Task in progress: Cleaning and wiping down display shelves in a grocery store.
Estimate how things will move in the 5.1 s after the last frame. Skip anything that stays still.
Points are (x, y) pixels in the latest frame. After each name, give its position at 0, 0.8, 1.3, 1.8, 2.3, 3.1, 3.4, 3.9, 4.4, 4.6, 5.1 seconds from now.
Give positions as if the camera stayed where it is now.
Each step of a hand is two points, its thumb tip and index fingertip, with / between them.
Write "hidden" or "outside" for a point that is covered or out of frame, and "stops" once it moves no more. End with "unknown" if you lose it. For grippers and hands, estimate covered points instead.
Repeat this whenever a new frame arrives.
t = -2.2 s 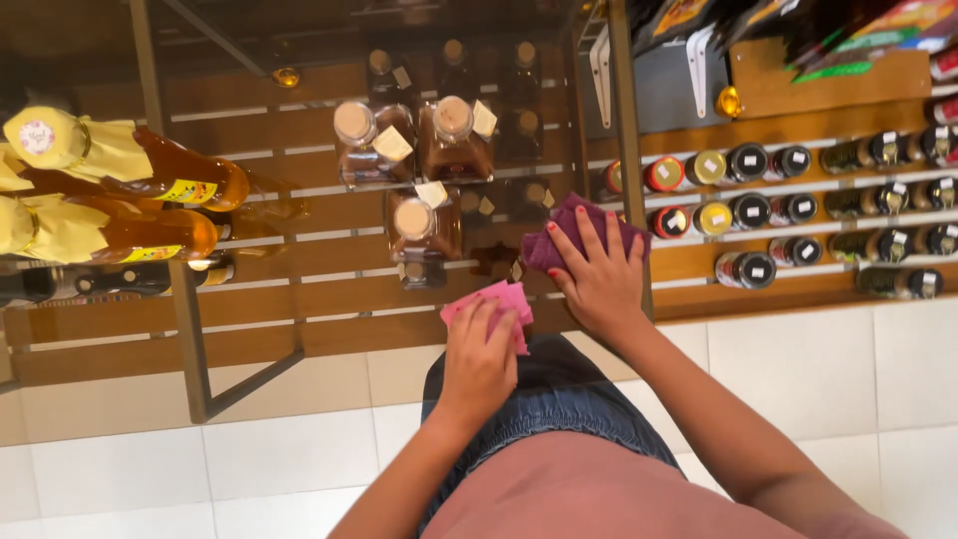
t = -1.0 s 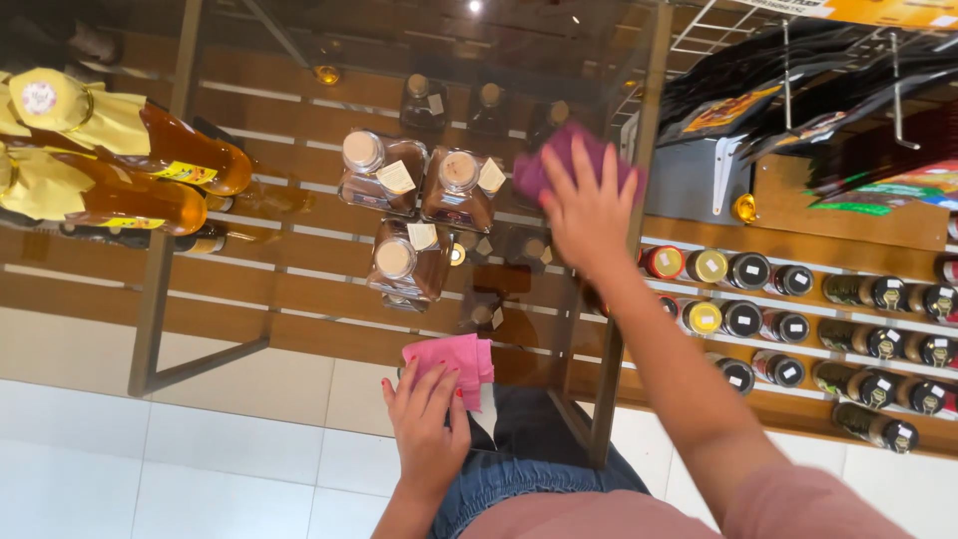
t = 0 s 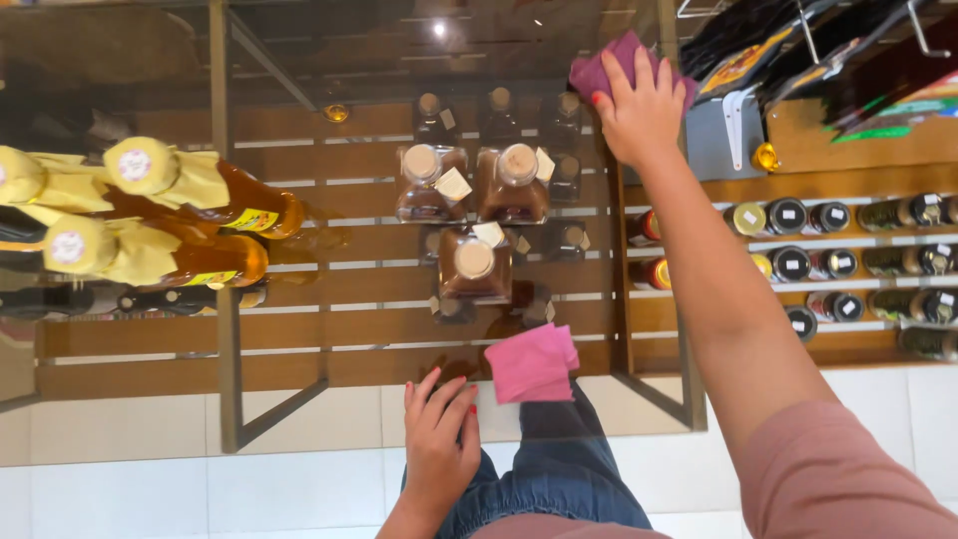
purple cloth: (632, 78) (651, 397) (411, 407) (363, 238) (296, 410) (412, 330) (408, 396) (407, 406) (552, 399) (661, 263) (622, 87)
left hand: (469, 412)/(474, 390) (345, 446)/(350, 424) (301, 438)/(304, 417) (280, 452)/(282, 431) (225, 456)/(218, 435) (229, 466)/(230, 448) (265, 451)/(267, 433) (314, 428)/(314, 411) (365, 413)/(361, 394) (385, 401)/(382, 377) (399, 385)/(380, 357)
right hand: (597, 96)/(609, 52) (627, 403)/(645, 379) (384, 436)/(366, 395) (330, 262)/(323, 222) (273, 449)/(248, 417) (373, 352)/(372, 314) (386, 428)/(366, 390) (392, 434)/(364, 407) (565, 419)/(537, 381) (656, 296)/(658, 250) (604, 102)/(608, 58)

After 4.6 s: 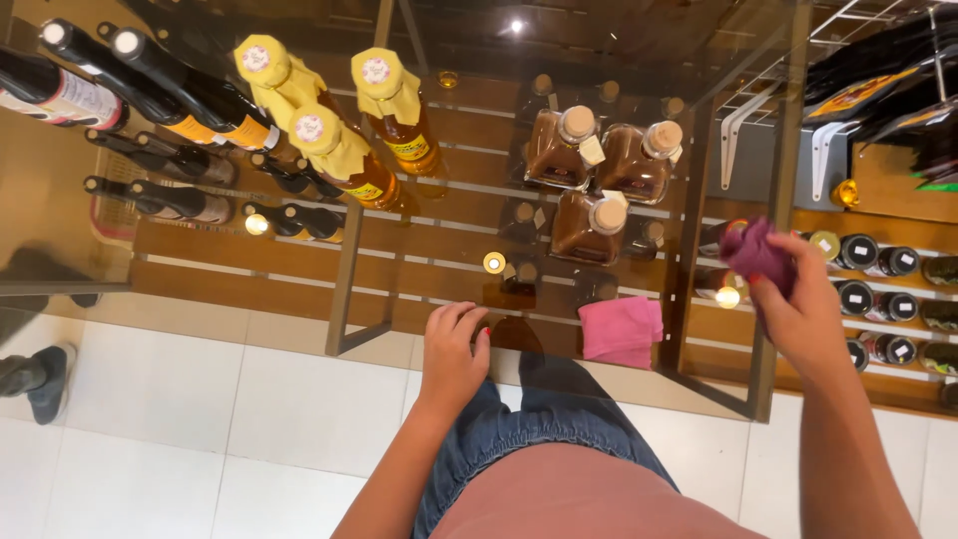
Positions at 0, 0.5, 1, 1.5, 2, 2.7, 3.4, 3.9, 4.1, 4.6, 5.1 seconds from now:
purple cloth: (759, 255) (733, 97) (584, 58) (535, 17) (481, 43) (734, 85) (738, 254) (741, 330) (742, 331) (697, 336) (473, 320)
pink cloth: (620, 331) (620, 331) (620, 331) (620, 331) (620, 331) (620, 331) (620, 331) (634, 330) (635, 325) (566, 321) (370, 306)
left hand: (483, 332)/(484, 310) (491, 324)/(478, 296) (497, 330)/(481, 300) (497, 327)/(482, 298) (495, 331)/(481, 301) (495, 328)/(479, 296) (472, 333)/(472, 299) (605, 340)/(630, 324) (606, 324)/(629, 290) (548, 324)/(551, 305) (346, 313)/(358, 284)
right hand: (749, 284)/(758, 243) (713, 109)/(727, 68) (602, 63)/(580, 15) (544, 28)/outside (494, 63)/(451, 42) (739, 105)/(723, 59) (737, 288)/(732, 238) (716, 344)/(737, 306) (711, 343)/(737, 305) (665, 343)/(693, 307) (433, 347)/(445, 304)

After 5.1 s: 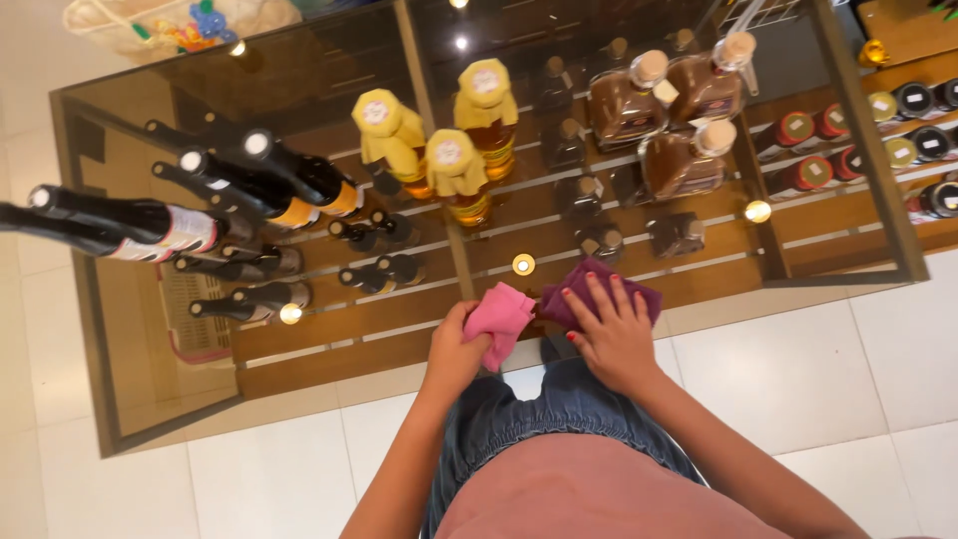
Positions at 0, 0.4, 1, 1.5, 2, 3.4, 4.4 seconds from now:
purple cloth: (600, 296) (462, 354) (591, 275) (386, 303) (389, 279) (607, 279) (255, 383)
pink cloth: (500, 320) (399, 344) (362, 358) (316, 363) (297, 400) (313, 381) (150, 438)
left hand: (485, 334)/(483, 304) (391, 357)/(387, 323) (348, 373)/(351, 343) (301, 381)/(302, 351) (284, 415)/(283, 387) (301, 397)/(296, 370) (135, 457)/(135, 432)
right hand: (571, 336)/(568, 292) (439, 402)/(424, 371) (548, 290)/(556, 253) (374, 340)/(354, 312) (374, 312)/(355, 277) (588, 303)/(585, 268) (227, 436)/(214, 386)

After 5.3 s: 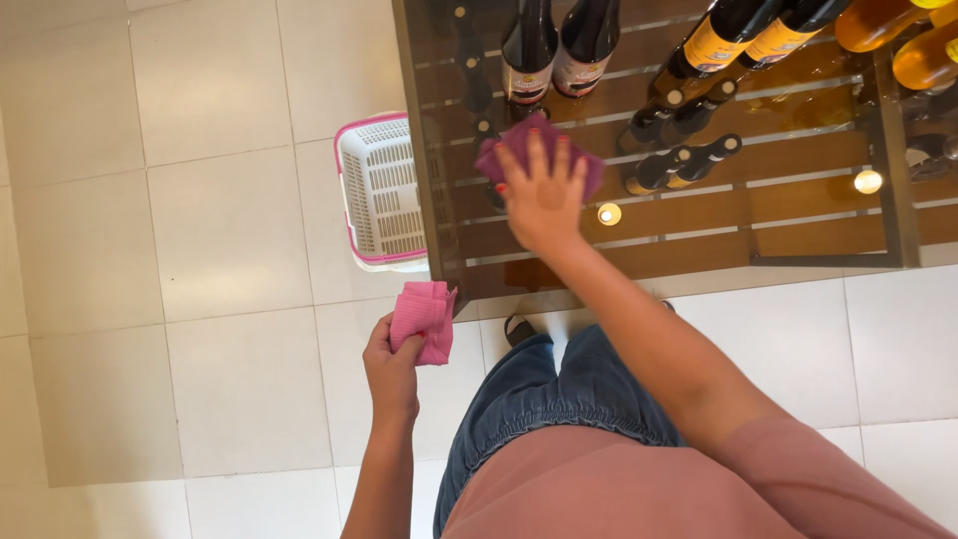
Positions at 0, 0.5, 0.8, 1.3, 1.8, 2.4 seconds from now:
purple cloth: (540, 162) (488, 266) (499, 247) (474, 155) (662, 191) (624, 202)
pink cloth: (422, 320) (428, 297) (436, 284) (421, 314) (468, 267) (535, 247)
left hand: (418, 333)/(414, 311) (422, 311)/(415, 287) (432, 296)/(426, 273) (418, 328)/(411, 305) (461, 281)/(458, 258) (526, 257)/(524, 233)
right hand: (503, 187)/(504, 143) (472, 309)/(450, 292) (482, 292)/(465, 281) (454, 185)/(434, 156) (649, 220)/(630, 186) (594, 240)/(585, 197)

